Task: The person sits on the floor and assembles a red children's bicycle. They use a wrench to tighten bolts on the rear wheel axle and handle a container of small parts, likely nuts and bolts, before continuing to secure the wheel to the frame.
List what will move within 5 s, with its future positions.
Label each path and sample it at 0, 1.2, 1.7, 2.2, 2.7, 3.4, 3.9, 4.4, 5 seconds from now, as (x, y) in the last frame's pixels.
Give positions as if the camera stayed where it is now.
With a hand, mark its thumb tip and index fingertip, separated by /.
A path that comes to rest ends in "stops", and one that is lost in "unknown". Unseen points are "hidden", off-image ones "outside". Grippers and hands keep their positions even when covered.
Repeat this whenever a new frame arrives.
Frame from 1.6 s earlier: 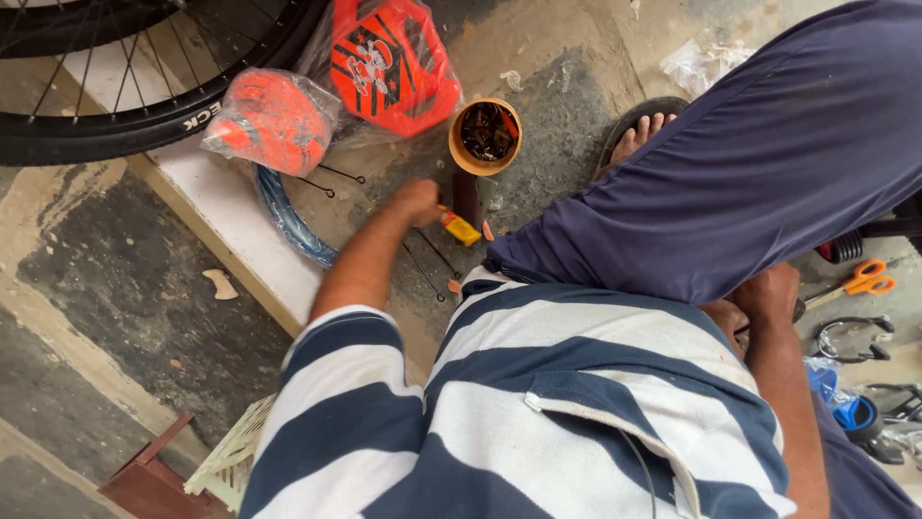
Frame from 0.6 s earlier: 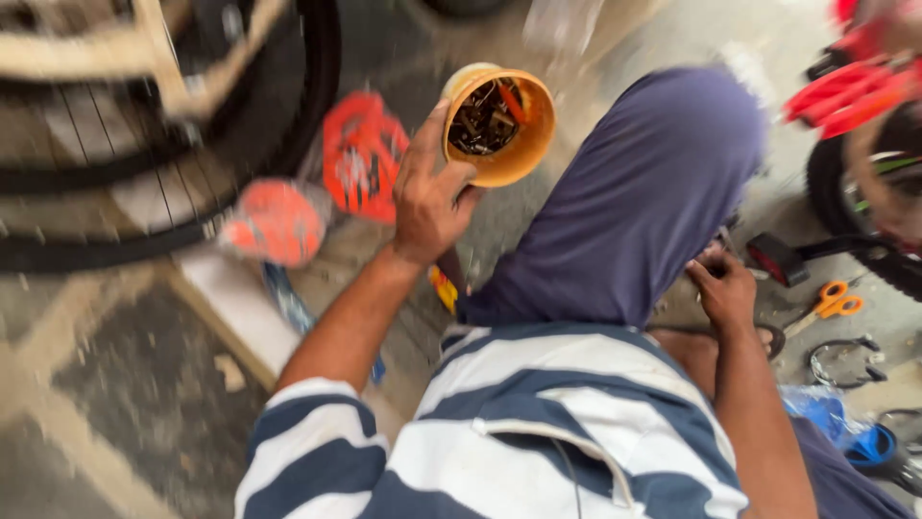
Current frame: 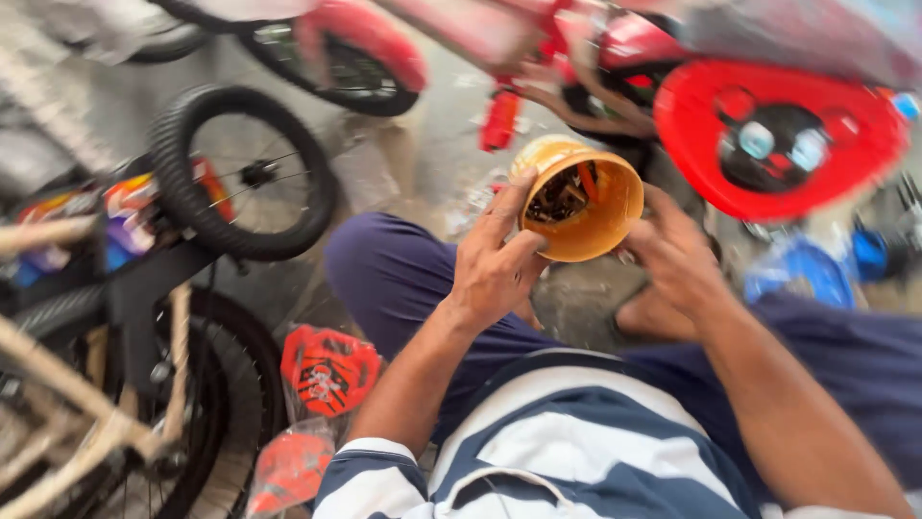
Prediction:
yellow plastic tub of nuts and bolts: (576, 199) (571, 241) (588, 237) (591, 236) (576, 234) (564, 219) (572, 226) (573, 222) (576, 230)
left hand: (545, 254)/(539, 238) (516, 191)/(569, 197) (523, 190)/(573, 193) (531, 192)/(572, 192) (512, 187)/(563, 185) (490, 184)/(560, 179) (508, 182)/(563, 180) (514, 180)/(570, 186) (524, 183)/(576, 195)
right hand: (624, 227)/(625, 195) (606, 224)/(619, 204) (618, 225)/(612, 208) (595, 290)/(582, 274) (631, 261)/(643, 231) (591, 261)/(603, 227) (614, 286)/(608, 263) (577, 297)/(572, 284) (573, 295)/(577, 290)

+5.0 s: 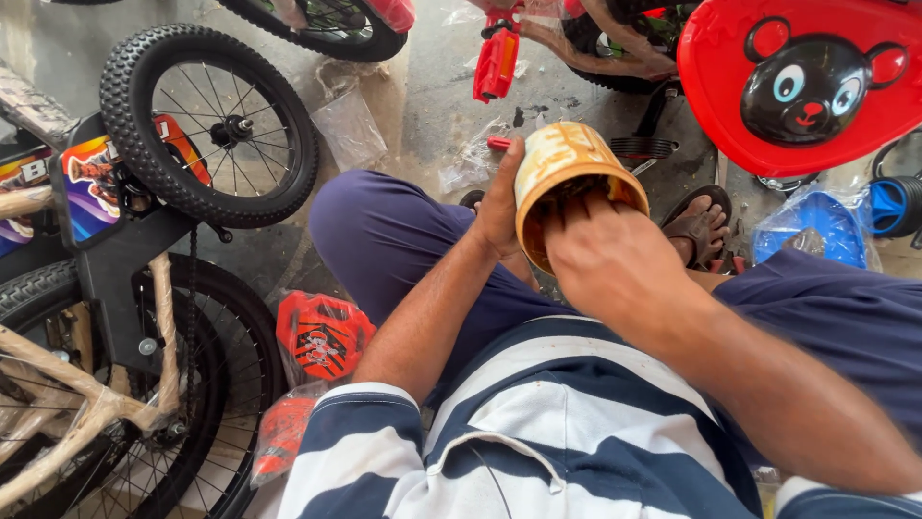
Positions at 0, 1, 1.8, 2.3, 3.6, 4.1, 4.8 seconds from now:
yellow plastic tub of nuts and bolts: (576, 187) (608, 181) (570, 188) (572, 189) (615, 178) (567, 192) (580, 190)
left hand: (514, 139)/(573, 149) (516, 148)/(568, 148) (488, 137)/(546, 133) (489, 135)/(557, 136) (550, 136)/(591, 141) (491, 138)/(549, 136) (496, 143)/(556, 141)
right hand: (571, 261)/(575, 255) (660, 204)/(664, 169) (658, 219)/(664, 199) (687, 199)/(695, 192) (593, 248)/(579, 209) (590, 221)/(618, 157) (631, 206)/(636, 163)

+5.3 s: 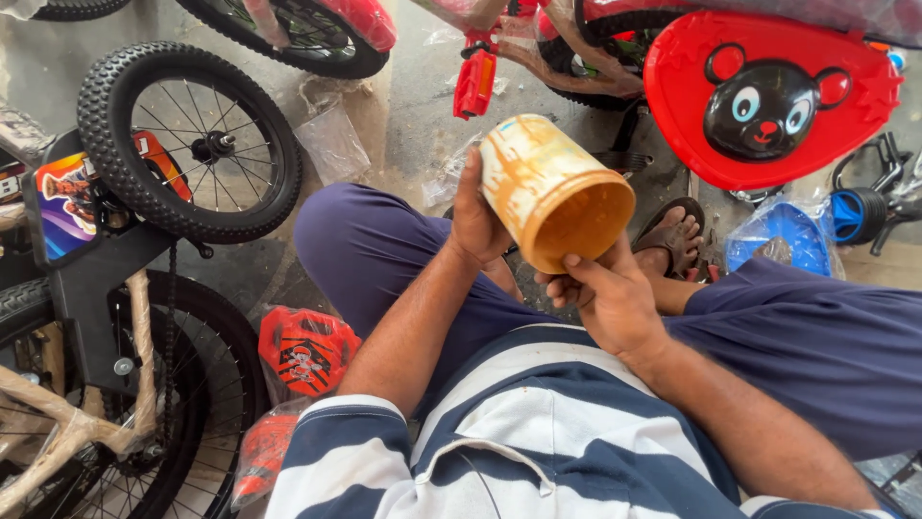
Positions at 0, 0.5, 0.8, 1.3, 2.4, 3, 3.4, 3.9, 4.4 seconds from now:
yellow plastic tub of nuts and bolts: (556, 193) (535, 188) (544, 192) (550, 187) (580, 201) (579, 221) (353, 164) (344, 393) (386, 412)
left hand: (468, 148)/(532, 137) (448, 152)/(528, 138) (459, 153)/(531, 143) (475, 152)/(532, 149) (502, 162)/(557, 160) (569, 214)/(557, 194) (290, 192)/(300, 155) (308, 398)/(306, 393) (356, 408)/(357, 406)
right hand: (573, 248)/(578, 216) (601, 247)/(602, 231) (567, 268)/(553, 241) (524, 227)/(510, 194) (659, 223)/(647, 207) (625, 210)/(631, 192) (646, 210)/(626, 200) (573, 220)/(570, 211) (571, 242)/(571, 230)

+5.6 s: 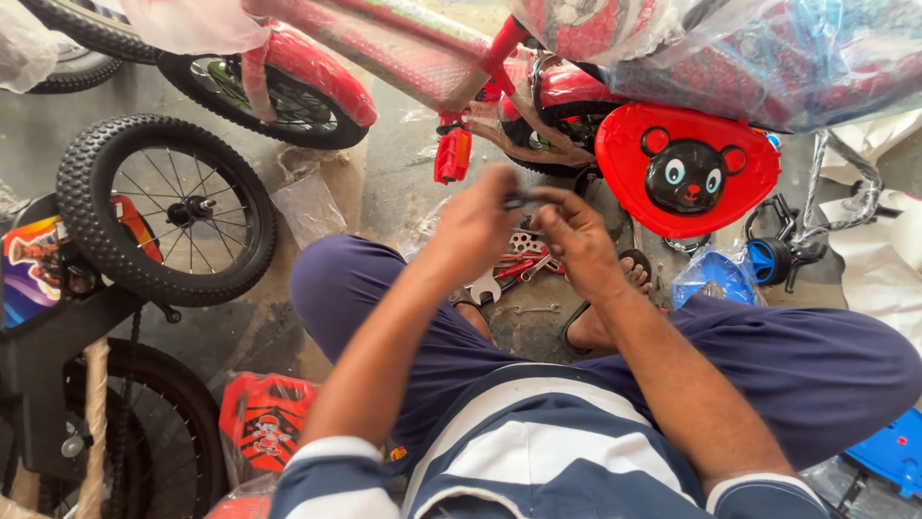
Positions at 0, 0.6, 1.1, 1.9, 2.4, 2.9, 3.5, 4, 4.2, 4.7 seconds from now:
left hand: (521, 206)/(513, 177) (526, 183)/(513, 164) (546, 143)/(555, 141) (561, 144)/(570, 141) (564, 144)/(576, 142) (565, 142)/(576, 142) (566, 136)/(575, 138) (568, 139)/(575, 140) (568, 138)/(575, 139) (561, 136)/(575, 139)
right hand: (546, 214)/(534, 200) (584, 150)/(593, 145) (581, 128)/(579, 119) (590, 137)/(592, 129) (583, 157)/(587, 158) (580, 146)/(591, 144) (579, 140)/(587, 141) (576, 130)/(576, 140) (574, 128)/(575, 140) (573, 145)/(575, 146)

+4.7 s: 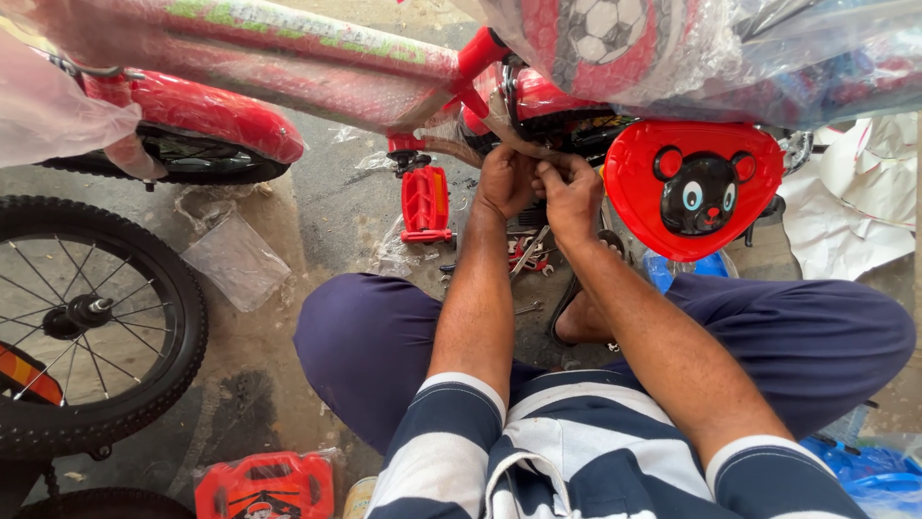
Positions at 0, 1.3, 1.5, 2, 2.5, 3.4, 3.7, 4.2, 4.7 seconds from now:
red children's bicycle: (436, 79) (434, 92) (431, 83) (423, 70) (414, 56) (405, 44) stops
left hand: (520, 143)/(539, 146) (549, 121)/(548, 125) (555, 119)/(549, 127) (535, 117)/(568, 100) (524, 108)/(565, 97) (522, 102)/(549, 122) (520, 102)/(548, 107) stops
right hand: (543, 161)/(543, 159) (649, 127)/(667, 86) (643, 120)/(662, 76) (634, 131)/(652, 80) (580, 162)/(604, 142) (547, 111)/(554, 127) (550, 112)/(549, 133) (546, 115)/(556, 123) (554, 120)/(556, 118)

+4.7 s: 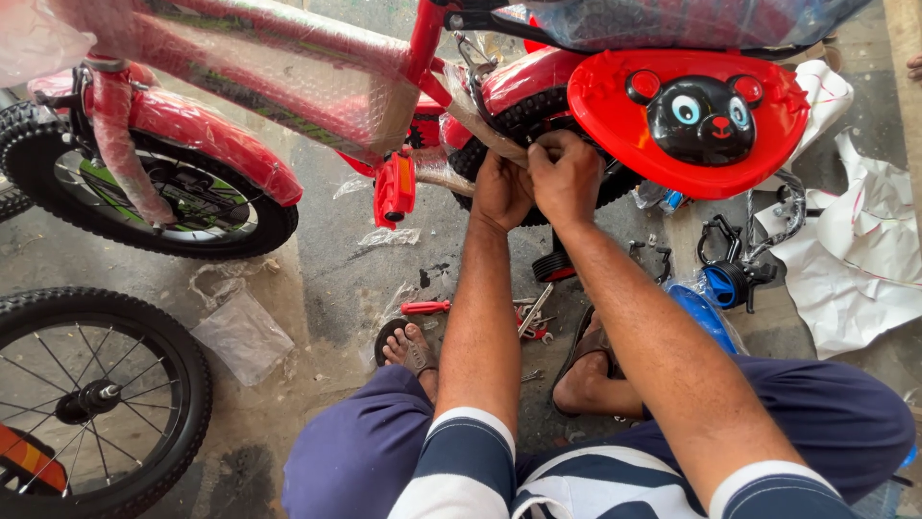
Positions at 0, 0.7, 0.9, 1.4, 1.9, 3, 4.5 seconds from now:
right hand: (533, 146)/(536, 146) (536, 143)/(537, 140) (533, 146)/(537, 144) (528, 141)/(541, 151) (529, 135)/(539, 152) (528, 134)/(539, 149) (536, 151)/(543, 127)

